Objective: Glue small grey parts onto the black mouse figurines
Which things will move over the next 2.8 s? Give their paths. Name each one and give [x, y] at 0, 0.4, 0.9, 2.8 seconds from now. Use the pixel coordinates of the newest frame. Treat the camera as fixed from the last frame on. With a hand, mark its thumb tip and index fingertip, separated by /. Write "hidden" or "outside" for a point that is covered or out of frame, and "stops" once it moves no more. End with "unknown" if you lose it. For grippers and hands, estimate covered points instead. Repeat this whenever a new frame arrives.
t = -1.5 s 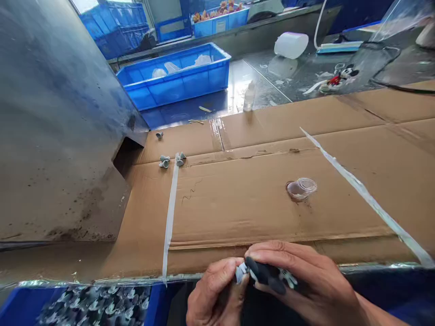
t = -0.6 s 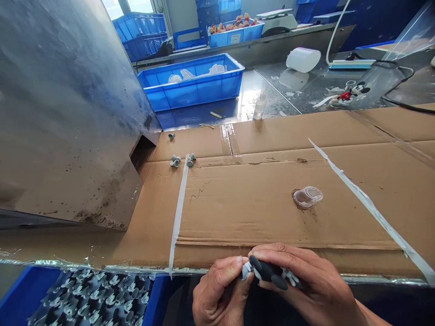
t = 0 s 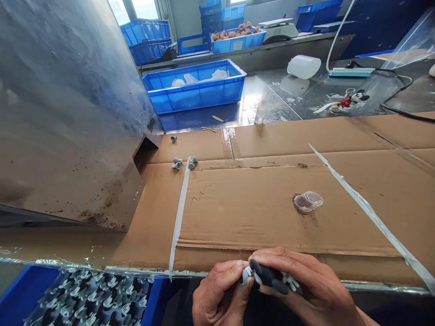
black mouse figurine: [272, 277] [272, 278] [272, 278] [280, 288]
right hand: [268, 281]/[256, 265] [268, 281]/[256, 265] [266, 280]/[255, 266] [264, 292]/[262, 271]

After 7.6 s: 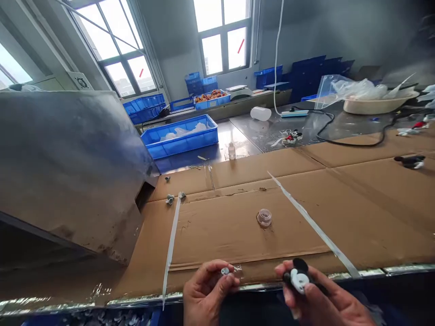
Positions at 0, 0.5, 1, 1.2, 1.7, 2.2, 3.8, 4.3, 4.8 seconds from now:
black mouse figurine: hidden [255, 279] [294, 225] [283, 215] [265, 214] [265, 214] [242, 264] stops
small grey cone-shaped part: [225, 272] [237, 289] [218, 268] [212, 262] [214, 267] [213, 268] hidden hidden [225, 279]
left hand: [234, 269]/[227, 266] [242, 293]/[240, 281] unknown

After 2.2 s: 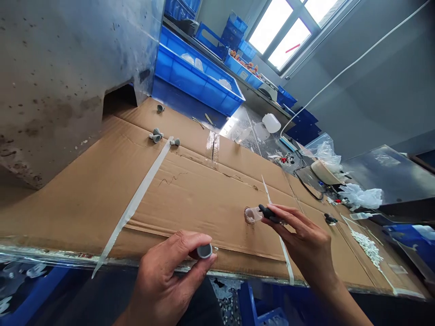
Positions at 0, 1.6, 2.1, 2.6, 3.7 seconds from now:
black mouse figurine: [270, 215] [242, 259] [245, 260] [242, 261] [242, 269]
small grey cone-shaped part: [204, 251] hidden hidden [207, 264] [207, 266]
right hand: [267, 217]/[265, 209] [233, 265]/[236, 245] [240, 265]/[236, 246] [235, 266]/[233, 247] [228, 274]/[233, 255]

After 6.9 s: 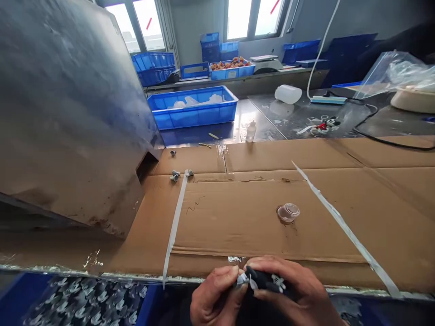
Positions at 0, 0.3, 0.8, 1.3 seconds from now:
small grey cone-shaped part: [242, 279] [244, 278] [244, 279] [231, 276]
left hand: [246, 285]/[243, 274] [247, 287]/[244, 275] [246, 286]/[244, 274] [238, 285]/[231, 267]
right hand: [259, 286]/[256, 268] [256, 289]/[255, 270] [257, 290]/[254, 273] [246, 291]/[242, 269]

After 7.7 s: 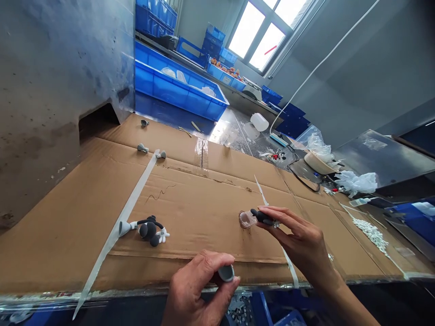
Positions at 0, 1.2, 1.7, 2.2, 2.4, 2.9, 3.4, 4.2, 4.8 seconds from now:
black mouse figurine: [264, 217] [281, 261] [247, 258] [247, 261] [249, 261] [246, 269] [241, 271] [240, 272] [239, 277]
small grey cone-shaped part: [226, 272] hidden hidden [206, 273] [204, 278] [205, 277] [205, 278] [206, 278] [207, 281]
right hand: [262, 222]/[259, 211] [274, 262]/[268, 244] [239, 260]/[241, 245] [234, 267]/[243, 247] [239, 269]/[243, 249] [240, 277]/[238, 254] [236, 280]/[232, 258] [234, 280]/[233, 259] [231, 283]/[232, 265]

